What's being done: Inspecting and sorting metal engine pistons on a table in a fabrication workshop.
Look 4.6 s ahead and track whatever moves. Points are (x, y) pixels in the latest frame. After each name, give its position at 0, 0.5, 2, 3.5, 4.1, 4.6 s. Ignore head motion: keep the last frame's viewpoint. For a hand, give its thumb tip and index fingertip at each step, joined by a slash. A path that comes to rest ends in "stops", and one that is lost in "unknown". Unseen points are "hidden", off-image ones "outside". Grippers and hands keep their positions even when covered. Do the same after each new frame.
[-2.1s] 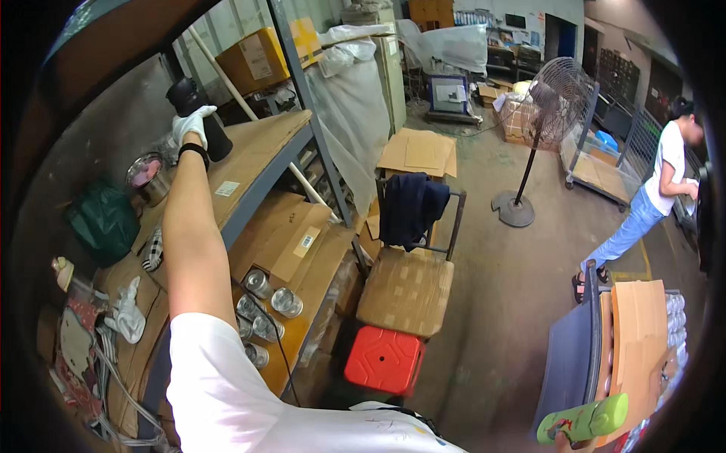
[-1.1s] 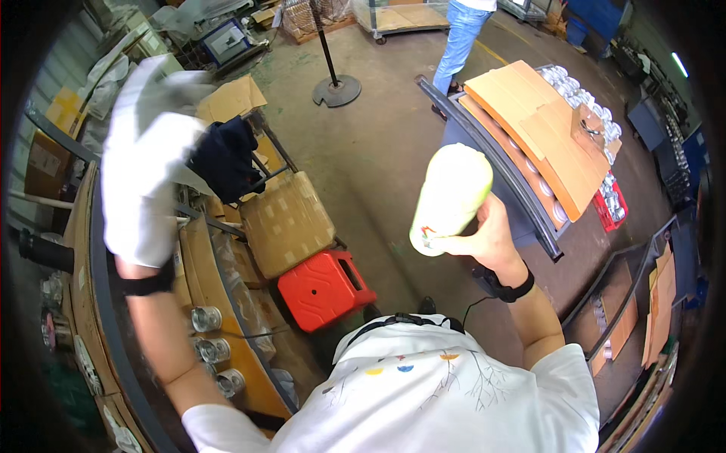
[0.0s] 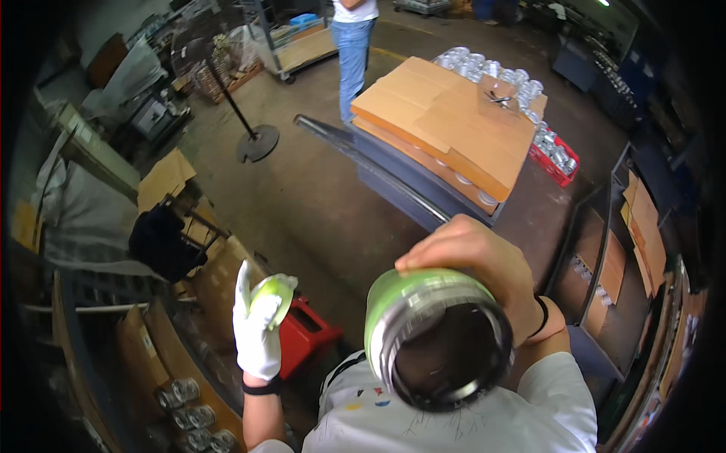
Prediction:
green thermos bottle: (431, 328) (489, 319) (543, 357) (542, 356) (560, 376) (571, 379)
green thermos lid: (272, 299) (295, 302) (311, 313) (303, 310) (303, 316) (304, 317)
left hand: (275, 301)/(252, 266) (301, 299)/(276, 263) (337, 323)/(289, 271) (329, 319)/(284, 270) (327, 322)/(284, 274) (327, 325)/(283, 276)
right hand: (425, 366)/(413, 263) (476, 296)/(488, 264) (525, 330)/(577, 291) (500, 338)/(582, 287) (533, 355)/(600, 307) (527, 380)/(610, 314)

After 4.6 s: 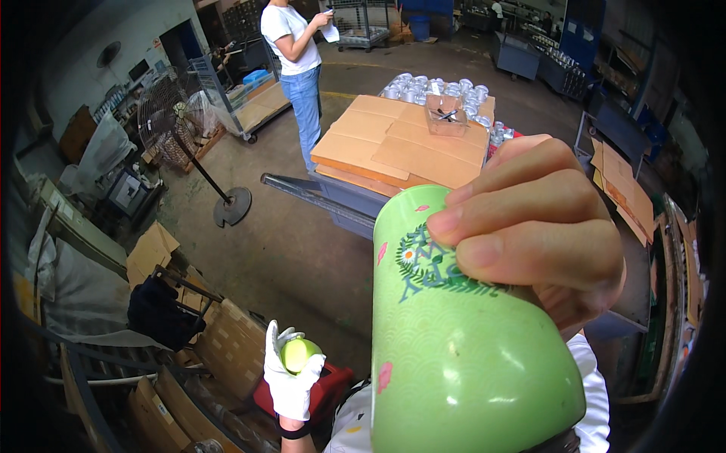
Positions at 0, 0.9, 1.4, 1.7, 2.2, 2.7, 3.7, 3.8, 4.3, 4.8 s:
green thermos bottle: (465, 323) (478, 326) (477, 318) (479, 314) (466, 323) (456, 324) (447, 325) (450, 322) (453, 315) (444, 335)
right hand: (427, 331)/(477, 262) (440, 336)/(493, 262) (440, 316)/(493, 242) (445, 314)/(498, 240) (429, 319)/(470, 252) (438, 301)/(444, 238) (409, 327)/(448, 262) (413, 332)/(459, 264) (411, 320)/(463, 249) (406, 326)/(435, 259)

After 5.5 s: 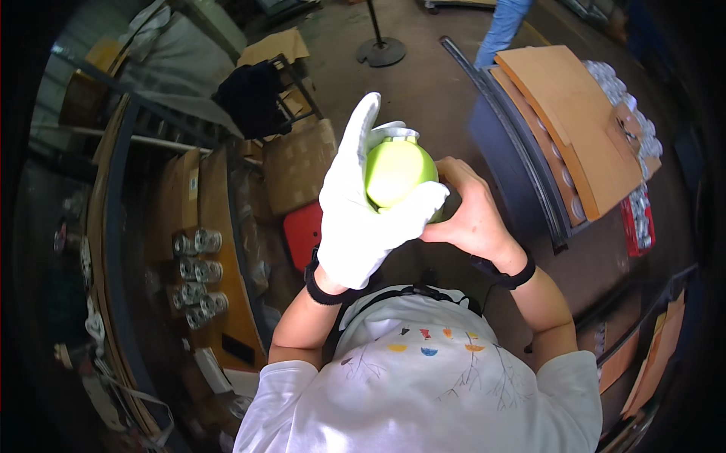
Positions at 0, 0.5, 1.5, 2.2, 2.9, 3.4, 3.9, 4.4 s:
green thermos bottle: (429, 202) (336, 284) (73, 210) (79, 210) stops
green thermos lid: (399, 173) (232, 291) (50, 192) (55, 208) (55, 208) hidden hidden hidden
white work glove: (94, 323) (94, 323) (98, 321) (90, 319) (429, 149) (554, 238) (562, 294) (580, 301)
left hand: (438, 196)/(372, 103) (299, 316)/(281, 163) (107, 321)/(109, 330) (80, 327)/(80, 322) (418, 145)/(410, 133) (573, 235)/(558, 230) (573, 300)/(568, 293) (579, 310)/(584, 307)
right hand: (418, 229)/(425, 179) (351, 307)/(305, 243) (71, 221)/(72, 197) (65, 238)/(61, 206) (435, 127)/(446, 129) (571, 242)/(574, 236) (552, 296)/(552, 304) (578, 298)/(579, 292)

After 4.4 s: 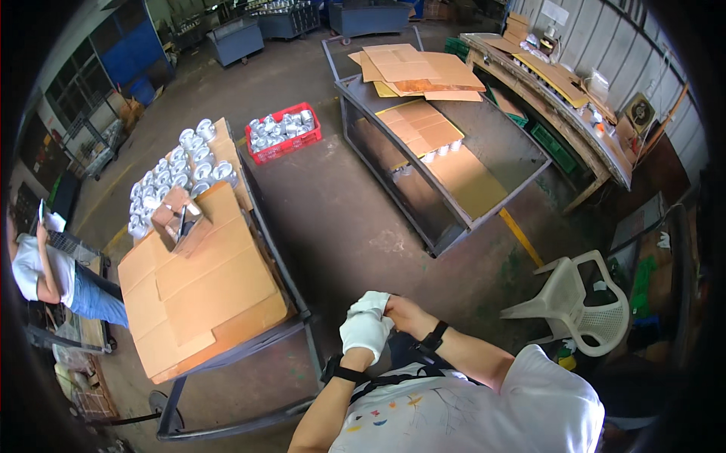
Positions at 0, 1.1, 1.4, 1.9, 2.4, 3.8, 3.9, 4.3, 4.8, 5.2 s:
white work glove: (377, 302) (384, 202) (328, 172) hidden hidden hidden hidden hidden hidden hidden
left hand: (388, 322)/(384, 308) (410, 219)/(405, 224) (355, 181)/(352, 184) (291, 173)/(286, 180) (277, 159)/(276, 166) (213, 133)/(212, 136) (209, 135)/(206, 139) (220, 155)/(224, 156) (192, 149)/(198, 150) (192, 151)/(201, 146)
right hand: (374, 303)/(366, 303) (376, 194)/(368, 196) (317, 183)/(315, 175) (276, 195)/(274, 190) (282, 173)/(278, 174) (215, 145)/(213, 145) (208, 145)/(206, 146) (206, 159)/(204, 162) (196, 140)/(192, 142) (206, 148)/(198, 151)

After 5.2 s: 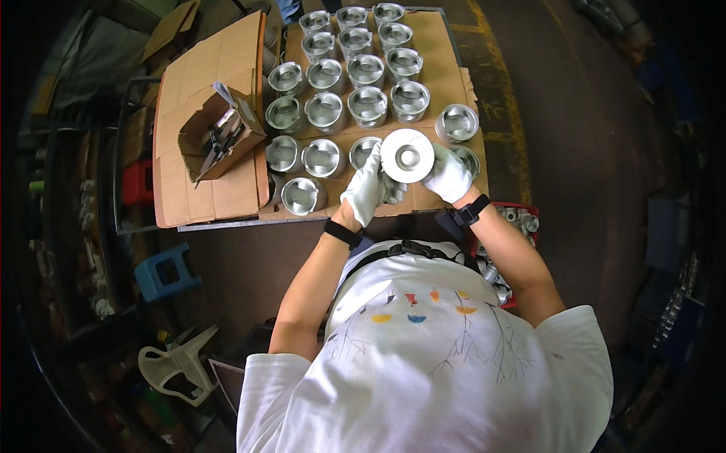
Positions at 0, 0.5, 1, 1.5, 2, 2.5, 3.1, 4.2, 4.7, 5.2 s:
silver metal piston: (407, 156) (395, 157) (397, 157) (401, 151) (399, 155) (406, 164) (416, 190) stops
silver metal piston: (410, 101) (410, 101) (410, 101) (410, 101) (410, 101) (410, 101) (410, 101) (416, 121) (412, 135) (391, 134)
left hand: (375, 147)/(401, 163) (363, 136)/(386, 148) (365, 138)/(389, 147) (380, 144)/(391, 140) (370, 136)/(401, 139) (378, 145)/(399, 144) (389, 190)/(403, 191) (371, 154)/(390, 157) (378, 136)/(408, 144) (369, 125)/(400, 119)
right hand: (413, 168)/(416, 148) (411, 165)/(399, 148) (410, 168)/(403, 163) (416, 162)/(409, 150) (423, 144)/(424, 148) (433, 138)/(424, 119) (429, 186)/(428, 192) (433, 110)/(428, 110) (415, 151)/(415, 130) (423, 107)/(400, 109)

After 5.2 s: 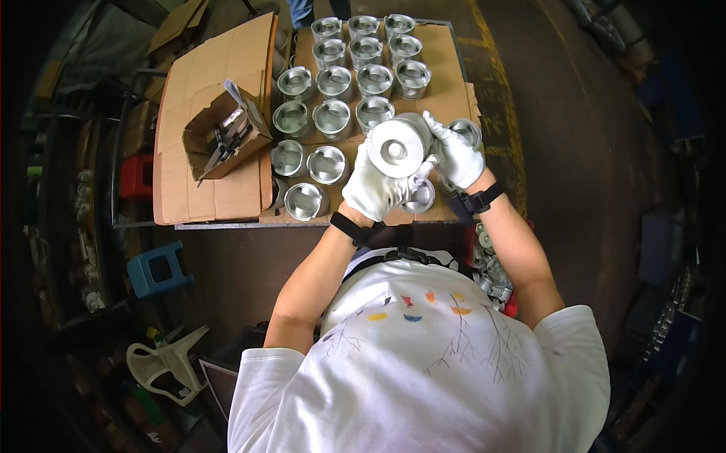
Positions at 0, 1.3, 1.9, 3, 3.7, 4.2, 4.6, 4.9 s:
silver metal piston: (399, 145) (401, 144) (395, 145) (380, 146) (343, 146) (318, 159) (306, 160) (302, 155)
left hand: (379, 135)/(409, 130) (380, 136)/(410, 131) (367, 134)/(399, 133) (383, 171)/(388, 147) (334, 164)/(352, 129) (313, 170)/(338, 133) (313, 175)/(339, 133) (309, 171)/(332, 130)
right hand: (431, 121)/(409, 121) (425, 130)/(415, 126) (416, 150)/(424, 149) (403, 161)/(417, 160) (369, 174)/(374, 171) (348, 194)/(344, 184) (341, 194)/(330, 183) (344, 191)/(335, 180)

